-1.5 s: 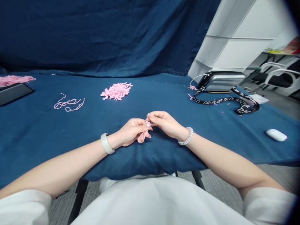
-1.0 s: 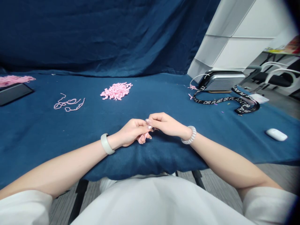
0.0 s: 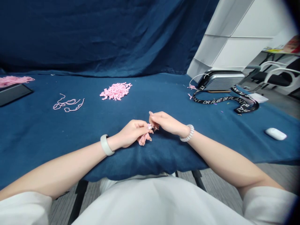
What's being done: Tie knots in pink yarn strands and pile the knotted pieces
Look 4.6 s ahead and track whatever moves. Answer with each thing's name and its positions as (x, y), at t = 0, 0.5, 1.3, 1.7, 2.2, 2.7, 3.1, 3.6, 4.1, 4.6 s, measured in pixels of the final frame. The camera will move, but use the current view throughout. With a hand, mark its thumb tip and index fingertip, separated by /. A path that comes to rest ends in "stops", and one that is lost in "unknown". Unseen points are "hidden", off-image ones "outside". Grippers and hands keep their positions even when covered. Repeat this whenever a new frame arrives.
small bundled pink yarn piece: (146, 134) (146, 136) (149, 131) (151, 122) (151, 120) (148, 127) (150, 122) (152, 122) (153, 122) (153, 132)
left hand: (153, 127)/(151, 133) (155, 132)/(154, 136) (152, 131)/(152, 133) (152, 126)/(150, 129) (148, 118)/(152, 122) (154, 125)/(152, 129) (152, 124)/(152, 124) (153, 127)/(153, 128) (150, 129)/(152, 131) (152, 137)/(156, 138)
right hand: (148, 115)/(155, 129) (146, 127)/(156, 135) (148, 117)/(155, 129) (154, 109)/(159, 123) (155, 106)/(160, 121) (148, 117)/(155, 129) (150, 113)/(157, 126) (152, 110)/(158, 124) (152, 108)/(158, 121) (145, 119)/(157, 129)

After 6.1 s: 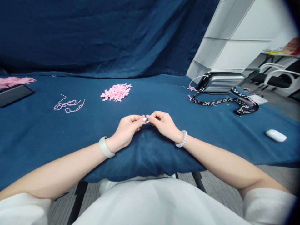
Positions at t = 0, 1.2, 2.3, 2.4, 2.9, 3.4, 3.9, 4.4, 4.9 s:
small bundled pink yarn piece: (145, 119) (147, 122) (150, 132) (150, 132) (149, 129) (148, 124) (147, 121) stops
left hand: (147, 120)/(147, 122) (149, 122)/(148, 124) (153, 132)/(149, 133) (153, 131)/(149, 132) (152, 128)/(149, 130) (150, 125)/(147, 127) (148, 122)/(146, 123) (146, 121)/(145, 122) (147, 123)/(143, 124)
right hand: (147, 116)/(151, 123) (148, 117)/(151, 123) (149, 111)/(151, 124) (147, 115)/(151, 130) (145, 123)/(150, 131) (147, 124)/(151, 128) (149, 121)/(150, 125) stops

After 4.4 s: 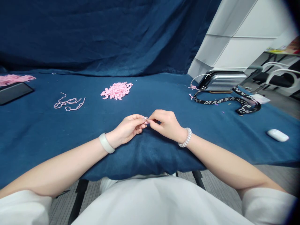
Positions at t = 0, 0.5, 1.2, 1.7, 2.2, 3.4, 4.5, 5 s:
small bundled pink yarn piece: (147, 120) (146, 121) (149, 127) (149, 127) (148, 128) (148, 117) stops
left hand: (147, 120)/(146, 121) (148, 122)/(144, 123) (152, 126)/(148, 127) (150, 125)/(149, 128) (147, 119)/(144, 120) (146, 119)/(148, 117) (148, 119)/(146, 118) (148, 120)/(146, 119)
right hand: (150, 120)/(150, 125) (152, 121)/(149, 122) (152, 127)/(149, 129) (152, 128)/(150, 130) (151, 127)/(149, 130) (150, 117)/(148, 119) (148, 119)/(147, 119) (148, 120)/(147, 120)

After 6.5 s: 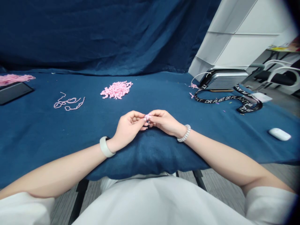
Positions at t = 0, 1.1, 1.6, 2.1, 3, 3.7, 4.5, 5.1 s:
left hand: (148, 119)/(146, 118) (148, 119)/(145, 121) (147, 118)/(144, 120) (149, 121)/(146, 123) (146, 117)/(143, 117) (146, 116)/(145, 119) (144, 114)/(143, 118) (148, 119)/(145, 125)
right hand: (148, 118)/(147, 118) (150, 113)/(148, 118) (150, 112)/(151, 117) (146, 119)/(149, 124) (149, 115)/(150, 119) (147, 118)/(147, 122) (146, 118)/(149, 123) (145, 123)/(148, 128)

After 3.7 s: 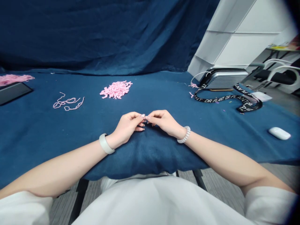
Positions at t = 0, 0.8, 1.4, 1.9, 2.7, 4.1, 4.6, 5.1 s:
small bundled pink yarn piece: (145, 117) (144, 117) (145, 119) (144, 119) (111, 92) hidden hidden hidden
loose pink yarn strand: (60, 102) (60, 102) (60, 102) (60, 102) (60, 102) (59, 99) (57, 99) (56, 97)
left hand: (146, 116)/(145, 119) (143, 113)/(143, 118) (147, 119)/(144, 124) (146, 116)/(144, 122) (112, 94)/(114, 93) (58, 94)/(54, 98) (56, 94)/(53, 100) (47, 80)/(54, 91)
right hand: (146, 118)/(146, 122) (145, 117)/(148, 123) (144, 122)/(148, 128) (144, 123)/(148, 128) (144, 121)/(144, 124) (143, 127)/(141, 129) stops

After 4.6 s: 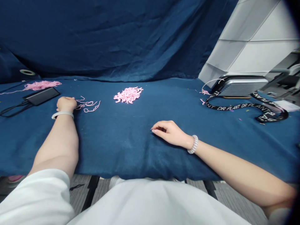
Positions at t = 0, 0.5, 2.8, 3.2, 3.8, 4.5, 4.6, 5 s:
loose pink yarn strand: (80, 102) (79, 100) hidden hidden (150, 139) (154, 136) (155, 134) (151, 123)
left hand: (79, 98)/(77, 102) (75, 86)/(78, 95) unknown
right hand: (154, 131)/(152, 133) (154, 131)/(151, 133) (129, 148)/(116, 125) (146, 138)/(148, 106) (150, 131)/(151, 136) (148, 133)/(146, 140) (150, 129)/(149, 138) (161, 138)/(165, 150)

